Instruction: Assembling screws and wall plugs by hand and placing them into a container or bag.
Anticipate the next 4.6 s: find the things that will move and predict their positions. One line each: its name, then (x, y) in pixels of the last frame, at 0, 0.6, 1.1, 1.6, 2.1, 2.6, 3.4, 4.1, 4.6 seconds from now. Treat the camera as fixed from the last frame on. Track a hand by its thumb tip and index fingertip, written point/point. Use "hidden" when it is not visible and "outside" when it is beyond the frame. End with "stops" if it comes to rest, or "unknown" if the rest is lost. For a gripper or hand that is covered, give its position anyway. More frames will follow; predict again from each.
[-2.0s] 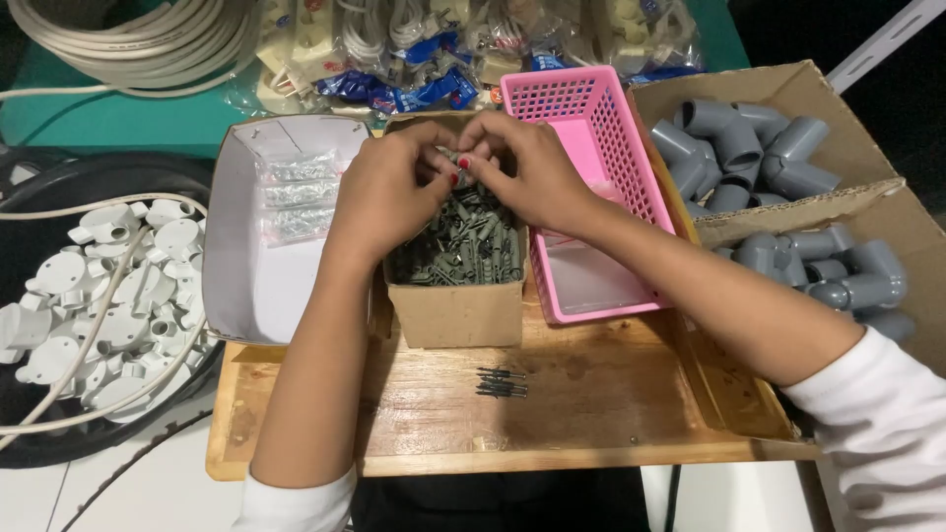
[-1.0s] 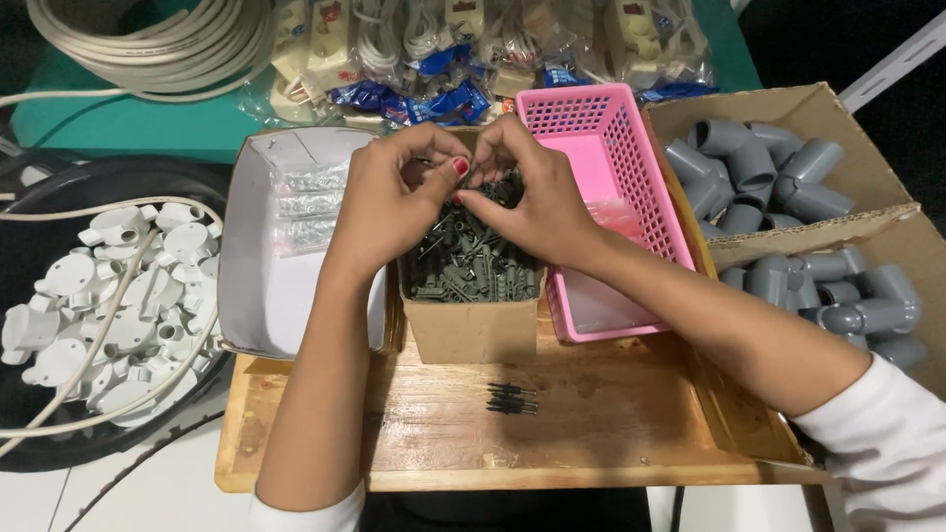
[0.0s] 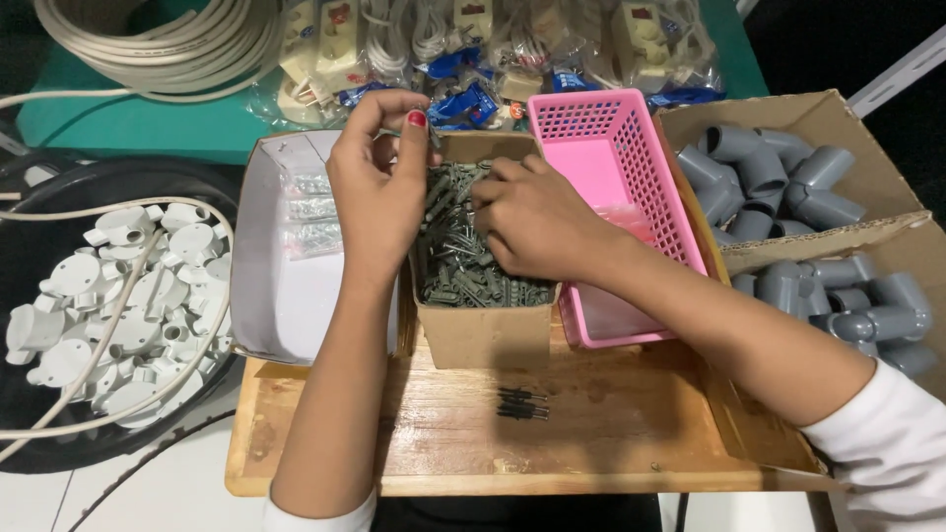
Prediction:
grey wall plugs: (415, 111) (426, 126) (427, 129) (430, 129) (435, 130) (444, 142) (458, 145) (466, 156) (459, 146)
silver screws: hidden hidden hidden (466, 262) (454, 219) (464, 165) (488, 133) (497, 150) (492, 144)
left hand: (420, 126)/(428, 106) (424, 126)/(432, 107) (424, 129)/(432, 108) (430, 130)/(438, 110) (432, 139)/(445, 124) (431, 143)/(444, 131) (455, 161)/(454, 144) (480, 163)/(487, 151) (468, 155)/(474, 144)
right hand: (497, 231)/(498, 239) (502, 234)/(461, 220) (492, 266)/(462, 236) (478, 263)/(478, 256) (460, 231)/(455, 224) (475, 175)/(464, 158) (506, 138)/(507, 115) (515, 126)/(506, 162) (500, 140)/(494, 144)

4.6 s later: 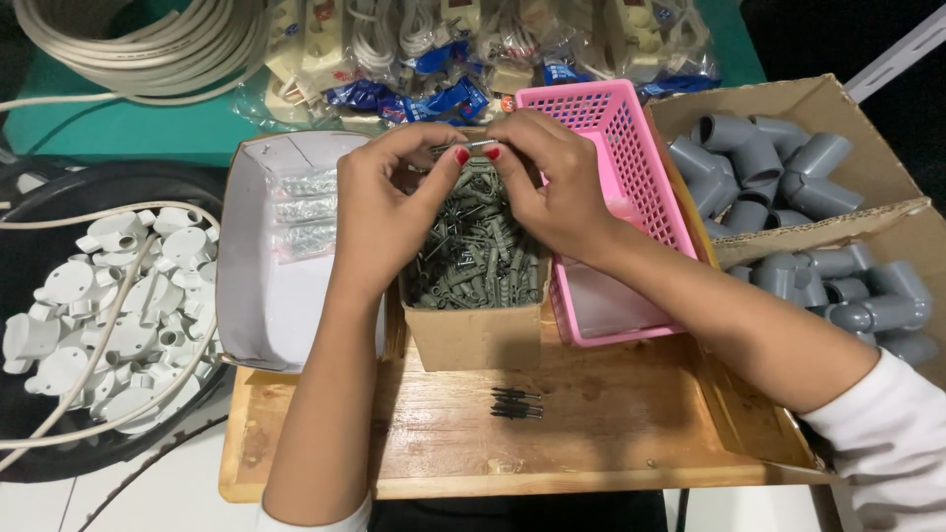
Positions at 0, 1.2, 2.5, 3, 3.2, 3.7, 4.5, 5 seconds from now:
grey wall plugs: (448, 148) (450, 147) (446, 149) (450, 150) (448, 124) (520, 398) (509, 394) (512, 402)
silver screws: (480, 145) (482, 146) (481, 148) (477, 149) (476, 123) (544, 399) (528, 404) (526, 399)
left hand: (457, 156)/(463, 145) (462, 166)/(464, 140) (451, 161)/(466, 149) (462, 158)/(470, 146) (462, 141)/(462, 115) (512, 405)/(545, 385) (501, 447)/(498, 390) (513, 441)/(512, 397)
right hand: (488, 140)/(483, 145) (491, 149)/(498, 144) (474, 161)/(470, 151) (495, 139)/(489, 182) (488, 129)/(485, 155) (583, 409)/(555, 418) (558, 410)/(558, 403) (546, 414)/(537, 413)

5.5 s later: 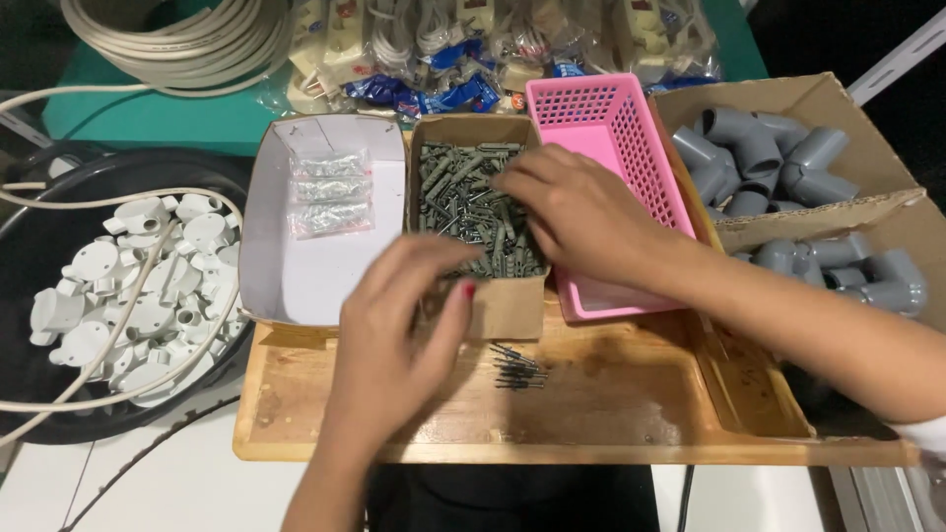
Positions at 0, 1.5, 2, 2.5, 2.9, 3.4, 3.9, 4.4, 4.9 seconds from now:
grey wall plugs: hidden (471, 134) (461, 122) (445, 102) (402, 90) (416, 97) (423, 105) stops
left hand: (465, 286)/(481, 251) (458, 156)/(466, 125) (455, 138)/(465, 121) (447, 119)/(456, 107) (395, 95)/(396, 68) (404, 103)/(407, 86) (415, 108)/(417, 90) stops
right hand: (546, 202)/(499, 180) (485, 125)/(478, 119) (474, 153)/(459, 102) (463, 158)/(471, 87) (486, 190)/(473, 198) (484, 209)/(461, 193) (491, 228)/(474, 215) (493, 233)/(478, 217) (485, 223)/(481, 210)

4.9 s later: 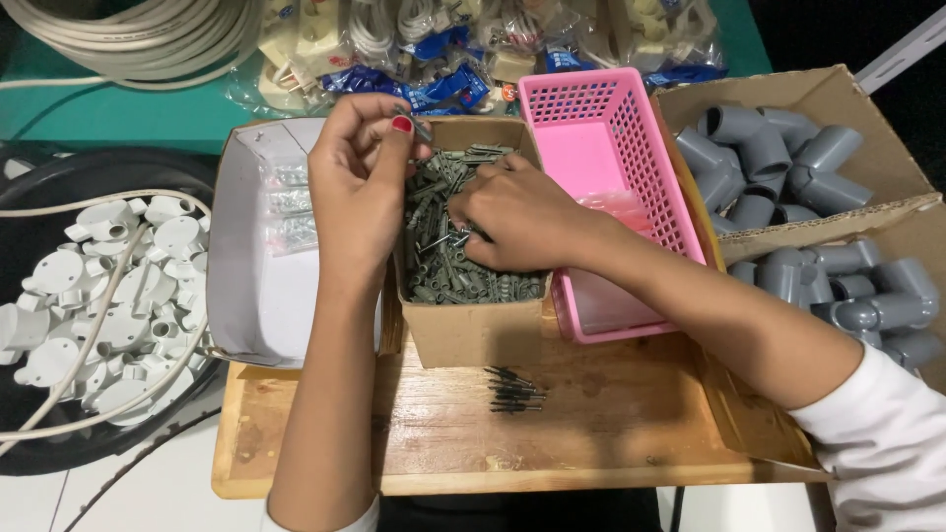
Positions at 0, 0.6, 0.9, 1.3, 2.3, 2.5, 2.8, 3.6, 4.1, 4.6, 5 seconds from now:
grey wall plugs: (415, 127) (414, 128) (423, 130) (459, 152) (453, 142) (443, 140) (435, 133) (438, 131) (439, 133) (434, 128) (445, 138)
silver screws: hidden (464, 184) (466, 148) (469, 120) (477, 110) (470, 118) (466, 117) (466, 126) (465, 131) (463, 127) (472, 134)
left hand: (406, 130)/(408, 109) (401, 134)/(406, 114) (410, 144)/(414, 117) (449, 174)/(456, 153) (447, 166)/(442, 146) (446, 161)/(447, 129) (444, 149)/(444, 125) (449, 147)/(448, 118) (450, 139)/(453, 118) (448, 142)/(447, 114) (462, 155)/(465, 123)
right hand: (480, 241)/(476, 227) (478, 177)/(467, 190) (487, 157)/(463, 139) (471, 149)/(450, 107) (473, 128)/(478, 90) (474, 126)/(472, 94) (475, 125)/(470, 96) (474, 127)/(462, 129) (479, 121)/(481, 176) (477, 132)/(471, 127) (480, 120)/(485, 152)

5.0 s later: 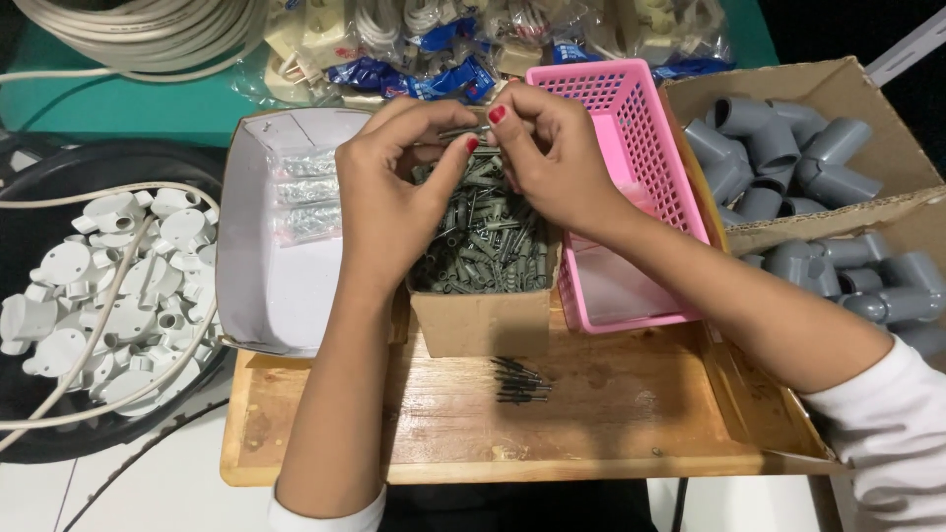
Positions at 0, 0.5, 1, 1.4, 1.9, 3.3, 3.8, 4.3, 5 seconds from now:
grey wall plugs: (454, 132) (437, 120) (449, 131) (446, 133) (451, 116) (533, 419) (525, 411) stops
silver screws: (480, 129) (469, 123) (483, 134) (473, 133) (481, 115) (553, 415) (551, 407) stops
left hand: (470, 150)/(473, 117) (453, 136)/(453, 109) (466, 150)/(469, 114) (460, 149)/(463, 122) (470, 136)/(470, 103) (533, 461)/(533, 419) (474, 295)/(480, 248) (460, 186)/(494, 141) (479, 186)/(478, 155)
right hand: (488, 114)/(493, 147) (479, 129)/(486, 130) (499, 115)/(484, 152) (478, 131)/(485, 161) (495, 121)/(499, 155) (565, 434)/(563, 407) (600, 324)/(594, 309) (525, 209)/(519, 206) (488, 196)/(472, 149)

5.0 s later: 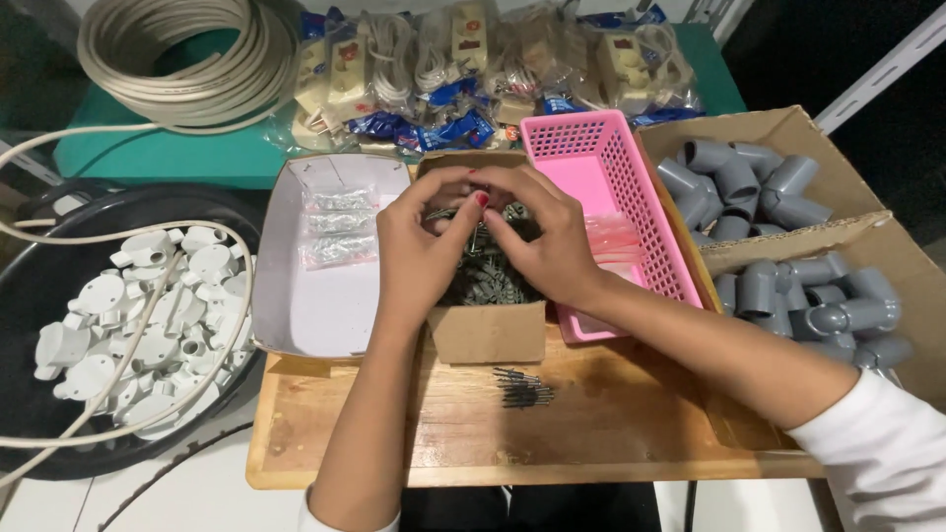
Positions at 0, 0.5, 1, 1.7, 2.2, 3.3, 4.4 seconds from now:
grey wall plugs: (479, 192) (467, 210) (458, 213) (416, 225) (423, 226) (456, 200) (458, 204)
left hand: (475, 204)/(474, 178) (467, 219)/(473, 200) (446, 223)/(463, 203) (413, 232)/(432, 220) (418, 236)/(440, 228) (448, 205)/(463, 187) (453, 211)/(467, 194)
right hand: (483, 212)/(469, 173) (471, 225)/(465, 186) (476, 232)/(457, 195) (493, 254)/(470, 232) (511, 248)/(485, 241) (493, 268)/(481, 253) (484, 282)/(485, 278)

